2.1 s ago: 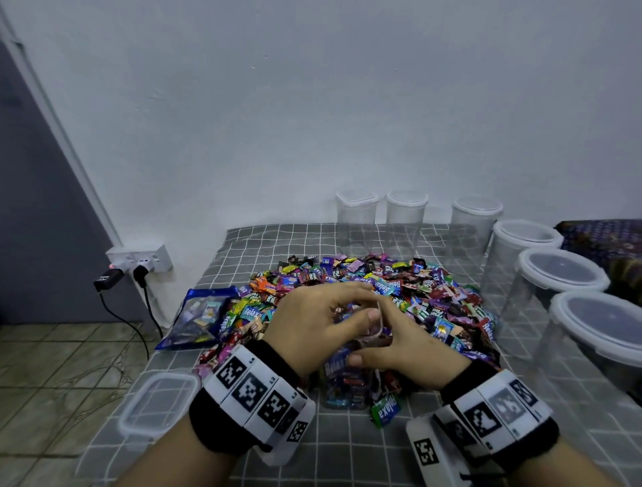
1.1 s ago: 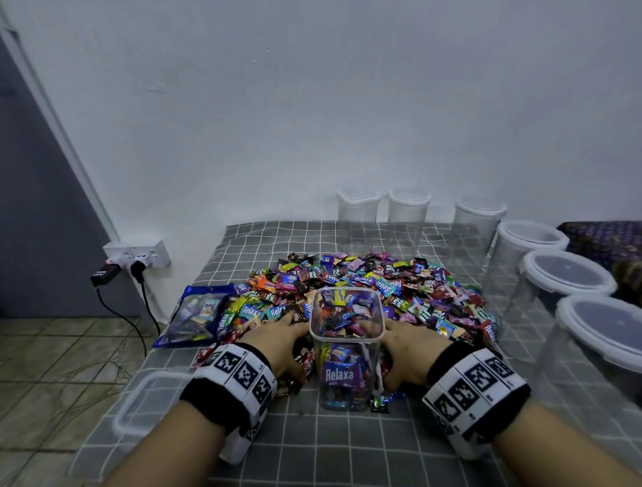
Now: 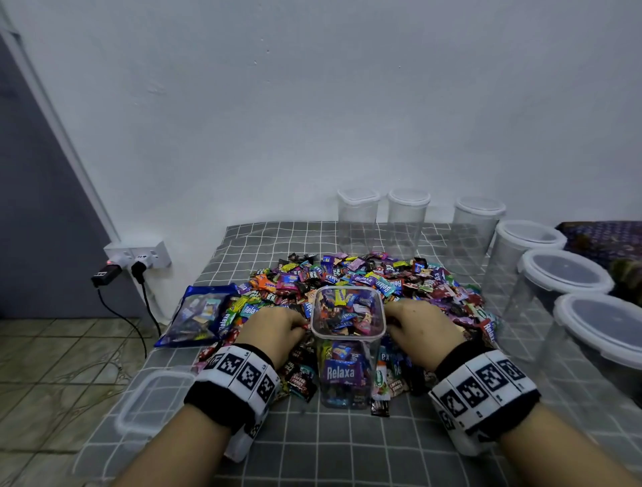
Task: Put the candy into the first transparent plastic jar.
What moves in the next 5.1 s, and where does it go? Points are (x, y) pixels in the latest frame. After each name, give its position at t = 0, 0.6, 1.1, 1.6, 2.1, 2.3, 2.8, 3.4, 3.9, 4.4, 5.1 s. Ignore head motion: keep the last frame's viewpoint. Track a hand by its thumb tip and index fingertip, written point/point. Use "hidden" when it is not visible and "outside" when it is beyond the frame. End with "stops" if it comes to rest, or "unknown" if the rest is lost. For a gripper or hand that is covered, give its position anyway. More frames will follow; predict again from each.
handful of wrapped candies: hidden (366, 264) (356, 313) hidden hidden hidden hidden hidden hidden hidden hidden
handful of wrapped candies: hidden hidden hidden (304, 290) (346, 281) (345, 293) hidden hidden hidden hidden hidden
left hand: (305, 321)/(308, 319) (306, 318)/(307, 317) (307, 317)/(309, 316) (295, 294)/(299, 280) (340, 287)/(349, 268) (349, 298)/(360, 272) (343, 285)/(357, 260) (304, 382)/(305, 317) (306, 348)/(303, 346) (299, 335)/(298, 339) (300, 307)/(305, 302)
right hand: (385, 316)/(379, 317) (368, 282)/(361, 280) (331, 326)/(332, 309) (335, 359)/(355, 293) (339, 357)/(353, 298) (340, 357)/(351, 300) (339, 363)/(352, 295) (375, 399)/(364, 309) (371, 367)/(355, 337) (381, 337)/(366, 335) (395, 299)/(392, 296)

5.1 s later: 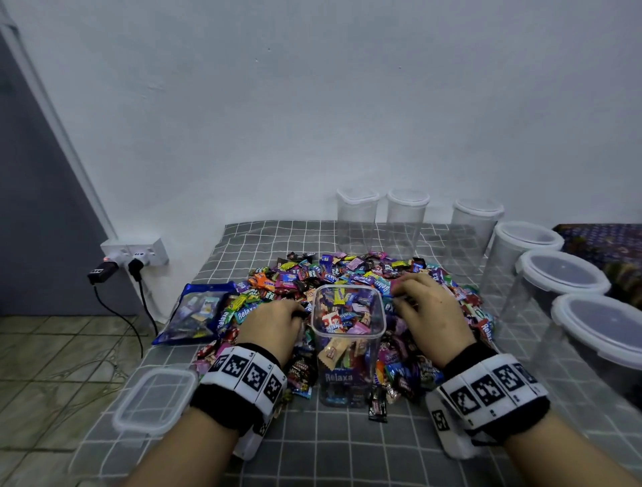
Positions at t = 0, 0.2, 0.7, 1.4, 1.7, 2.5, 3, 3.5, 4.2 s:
handful of wrapped candies: (398, 288) (404, 264) (356, 288) hidden hidden hidden hidden hidden hidden
handful of wrapped candies: hidden hidden hidden (296, 313) (289, 311) (334, 298) hidden hidden hidden
left hand: (300, 306)/(305, 301) (302, 306)/(305, 301) (301, 305)/(306, 301) (297, 304)/(302, 296) (288, 302)/(293, 293) (341, 300)/(352, 282) (318, 295)/(328, 257) (282, 422)/(302, 329) (290, 366)/(307, 337)
right hand: (395, 298)/(392, 295) (401, 273)/(399, 270) (359, 294)/(350, 289) (353, 354)/(366, 269) (340, 367)/(356, 309) (342, 365)/(355, 309) (347, 368)/(355, 306) (397, 399)/(391, 309) (381, 379)/(363, 331)

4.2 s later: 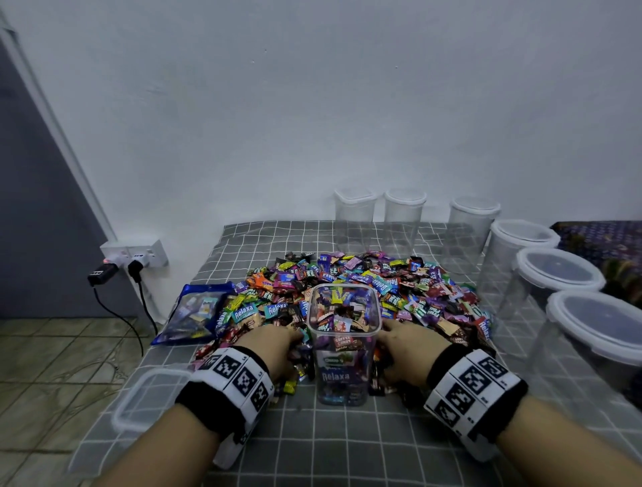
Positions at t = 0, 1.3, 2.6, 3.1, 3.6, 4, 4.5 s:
handful of wrapped candies: hidden hidden hidden (271, 289) (332, 273) (342, 304) hidden
left hand: (288, 365)/(305, 336) (295, 312)/(302, 302) (286, 311)/(294, 300) (281, 284)/(288, 272) (345, 274)/(357, 261) (355, 284)/(363, 264) (317, 276)/(325, 277)
right hand: (378, 377)/(360, 330) (406, 320)/(405, 316) (340, 345)/(365, 260) (340, 352)/(348, 295) (342, 353)/(352, 297) stops

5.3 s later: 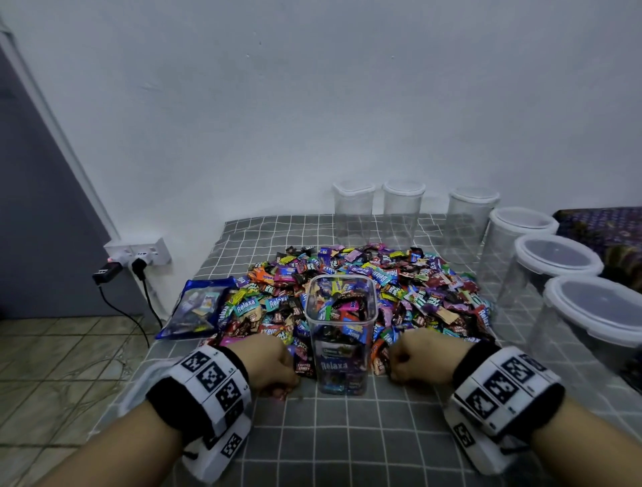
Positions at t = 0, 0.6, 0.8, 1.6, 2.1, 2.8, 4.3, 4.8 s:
handful of wrapped candies: hidden hidden hidden hidden (401, 297) (347, 270) hidden hidden
left hand: (299, 379)/(287, 392) (302, 361)/(307, 313) (306, 382)/(313, 330) (302, 324)/(292, 330) (299, 315)/(302, 317) (302, 312)/(303, 315) (357, 275)/(361, 252) (361, 294)/(373, 285)
right hand: (390, 374)/(392, 372) (377, 358)/(365, 298) (374, 377)/(355, 311) (371, 329)/(357, 327) (400, 298)/(394, 295) (337, 275)/(327, 268) (349, 343)/(347, 290) (347, 344)/(349, 293)

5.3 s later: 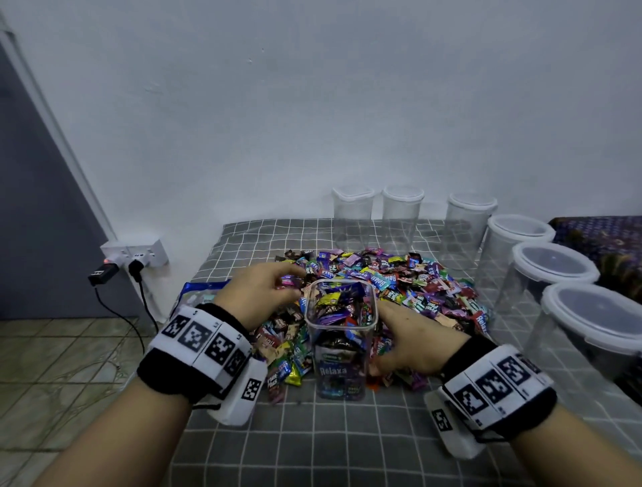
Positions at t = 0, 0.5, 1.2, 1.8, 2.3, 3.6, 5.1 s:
handful of wrapped candies: hidden hidden hidden (400, 266) (334, 295) hidden hidden
handful of wrapped candies: hidden hidden hidden (280, 299) (286, 281) (341, 301) hidden
left hand: (303, 291)/(311, 271) (297, 370)/(307, 332) (290, 331)/(296, 330) (283, 304)/(287, 286) (289, 287)/(291, 270) (355, 294)/(357, 292) (358, 355)/(334, 294)
right hand: (365, 372)/(351, 297) (371, 375)/(356, 327) (375, 333)/(369, 329) (389, 274)/(389, 268) (340, 288)/(334, 272) (343, 350)/(345, 288) (358, 425)/(376, 355)

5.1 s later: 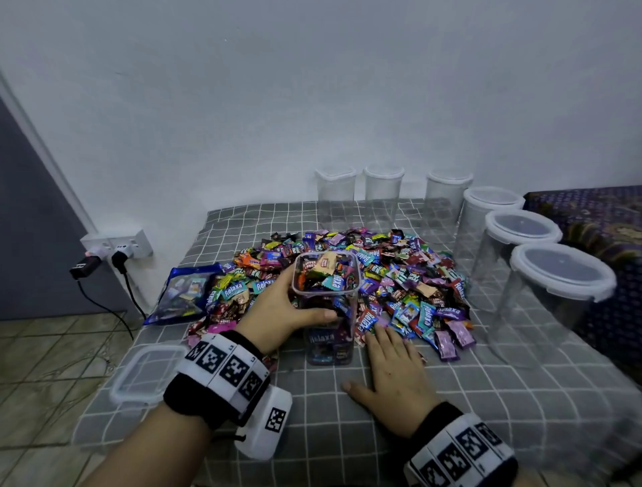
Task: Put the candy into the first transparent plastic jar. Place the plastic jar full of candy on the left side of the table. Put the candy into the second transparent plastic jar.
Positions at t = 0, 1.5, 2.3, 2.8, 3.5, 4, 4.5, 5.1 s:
open clear square plastic jar: (328, 306) (230, 211) stops
lidded clear square plastic jar: (336, 198) (336, 198) (336, 198) (336, 192) (327, 190) (321, 197) (340, 298) (334, 311)
left hand: (343, 318)/(320, 265) (240, 207)/(217, 205) (315, 194)/(283, 173) (346, 201)/(319, 191) (336, 209)/(324, 182) (322, 197)/(305, 182) (350, 319)/(333, 264) (291, 290)/(297, 273)
right hand: (346, 382)/(362, 323) (333, 356)/(358, 312) (375, 359)/(395, 336) (380, 350)/(401, 317) (381, 347)/(401, 313) (384, 349)/(398, 311) (385, 353)/(397, 313) (387, 318)/(404, 293)

